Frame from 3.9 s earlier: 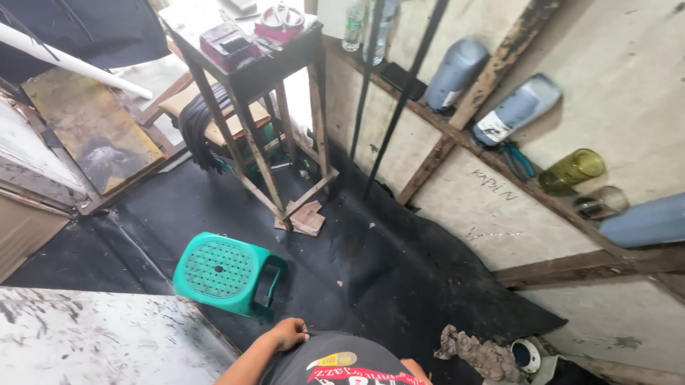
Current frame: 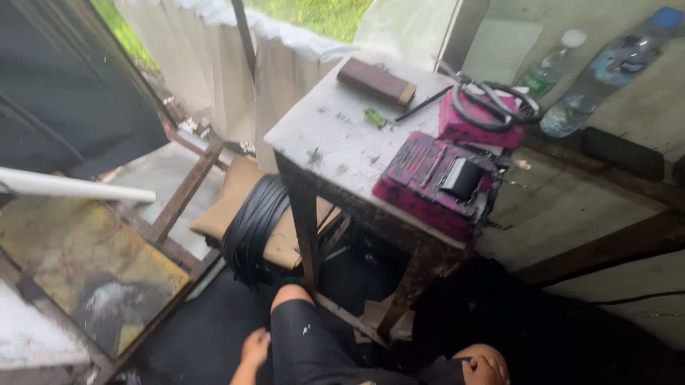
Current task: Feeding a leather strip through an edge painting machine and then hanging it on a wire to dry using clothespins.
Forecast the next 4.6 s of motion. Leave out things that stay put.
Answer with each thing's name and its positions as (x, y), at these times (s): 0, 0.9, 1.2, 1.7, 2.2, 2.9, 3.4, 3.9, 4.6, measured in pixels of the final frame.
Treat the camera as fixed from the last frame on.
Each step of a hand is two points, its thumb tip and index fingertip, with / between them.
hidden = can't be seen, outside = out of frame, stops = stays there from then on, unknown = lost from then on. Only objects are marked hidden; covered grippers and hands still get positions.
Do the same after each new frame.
black leather strip: hidden hidden hidden (250, 233) (298, 272) (334, 300) (307, 290) (321, 302) (401, 325)
left hand: (268, 322)/(264, 314) (252, 233)/(245, 224) (251, 233)/(249, 229) (255, 237)/(248, 239) (303, 283)/(307, 271) (356, 318)/(364, 310) (280, 268)/(291, 262) (217, 259)/(227, 251) (326, 308)/(328, 303)
right hand: (466, 363)/(471, 366) (474, 375)/(479, 378) (473, 373)/(479, 376) (465, 367)/(467, 366) (384, 344)/(376, 324) (369, 342)/(379, 350) (404, 351)/(408, 361) (501, 373)/(493, 363) (568, 340)/(576, 329)

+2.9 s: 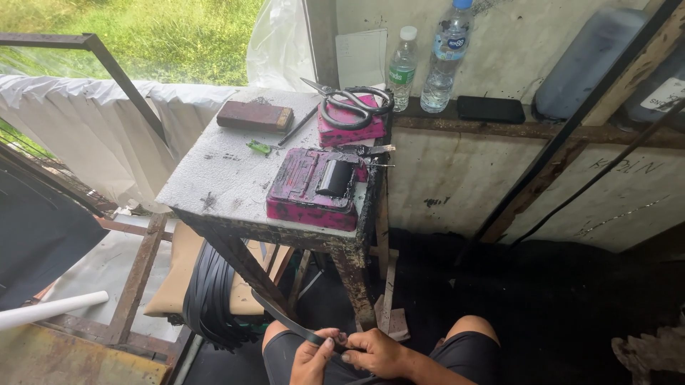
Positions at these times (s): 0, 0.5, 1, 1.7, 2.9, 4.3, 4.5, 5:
black leather strip: (300, 330) (271, 331) (290, 337) (359, 329) (326, 305) (140, 107) (141, 109) (123, 113)
left hand: (328, 339)/(335, 328) (238, 320)/(249, 310) (170, 336)/(179, 324) (294, 342)/(297, 336) (310, 315)/(317, 315) (127, 122)/(132, 114) (130, 123)/(135, 115) (120, 122)/(122, 116)
right hand: (343, 357)/(354, 361) (381, 352)/(388, 360) (474, 336)/(467, 330) (482, 286)/(484, 274) (518, 235)/(524, 220) (329, 154)/(333, 148) stops

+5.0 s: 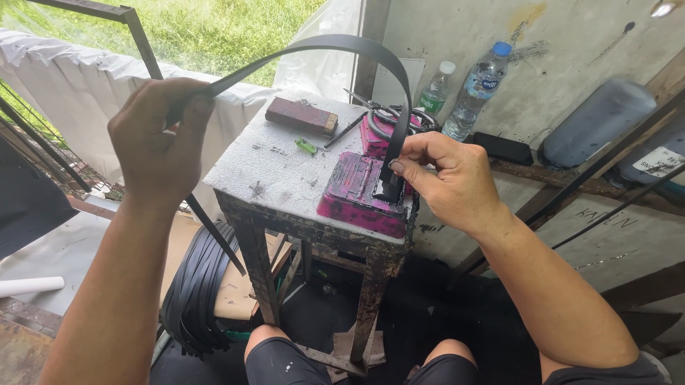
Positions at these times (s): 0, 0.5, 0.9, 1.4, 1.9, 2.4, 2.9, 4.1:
black leather strip: (214, 89) (166, 89) (140, 98) (179, 170) (220, 163) (222, 163) (224, 164) (378, 181)
left hand: (204, 97)/(207, 92) (158, 96)/(158, 91) (127, 101)/(124, 99) (155, 127)/(145, 120) (344, 173)/(348, 158) (360, 176)/(366, 172) (369, 180)/(371, 173) (371, 180)/(374, 177)
right hand: (395, 164)/(399, 158) (390, 165)/(387, 149) (380, 165)/(369, 148) (375, 174)/(363, 169) (379, 176)/(364, 170) (389, 177)/(379, 178) (415, 182)/(405, 185) (568, 226)/(565, 224)

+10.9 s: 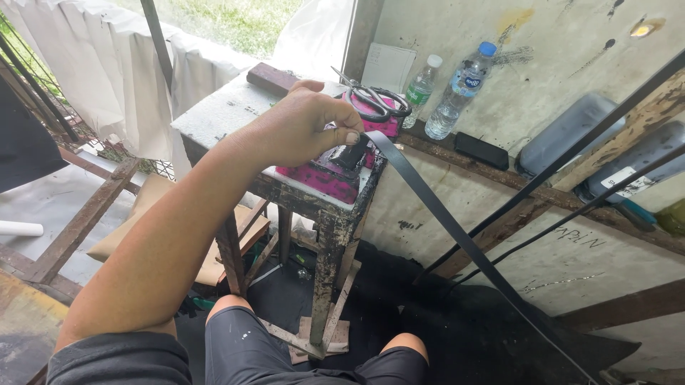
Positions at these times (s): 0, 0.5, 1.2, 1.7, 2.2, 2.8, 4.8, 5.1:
black leather strip: (471, 251) (494, 306) (480, 371) (587, 375) outside outside outside outside
left hand: (360, 137)/(355, 141) (395, 144)/(393, 144) (481, 149)/(482, 161) outside outside outside unknown

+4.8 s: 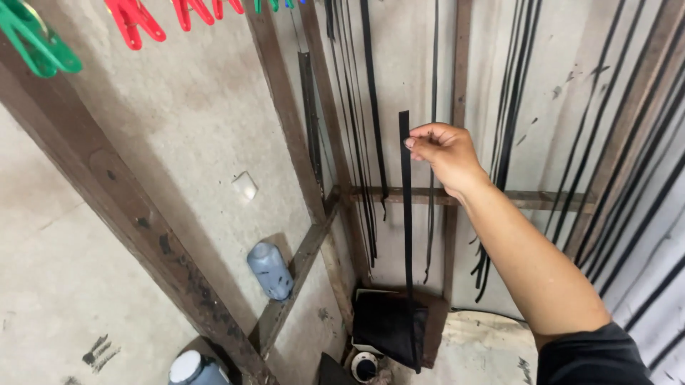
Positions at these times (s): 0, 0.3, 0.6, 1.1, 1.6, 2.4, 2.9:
black leather strip: (408, 235) (389, 213) (376, 187) (372, 141) (359, 122) (333, 109) (333, 106)
right hand: (408, 143)/(411, 134) (381, 119)/(381, 114) (362, 100)/(362, 95) (350, 63)/(349, 58) (339, 52)/(336, 50) (309, 27)/(306, 20) (306, 24)/(302, 16)

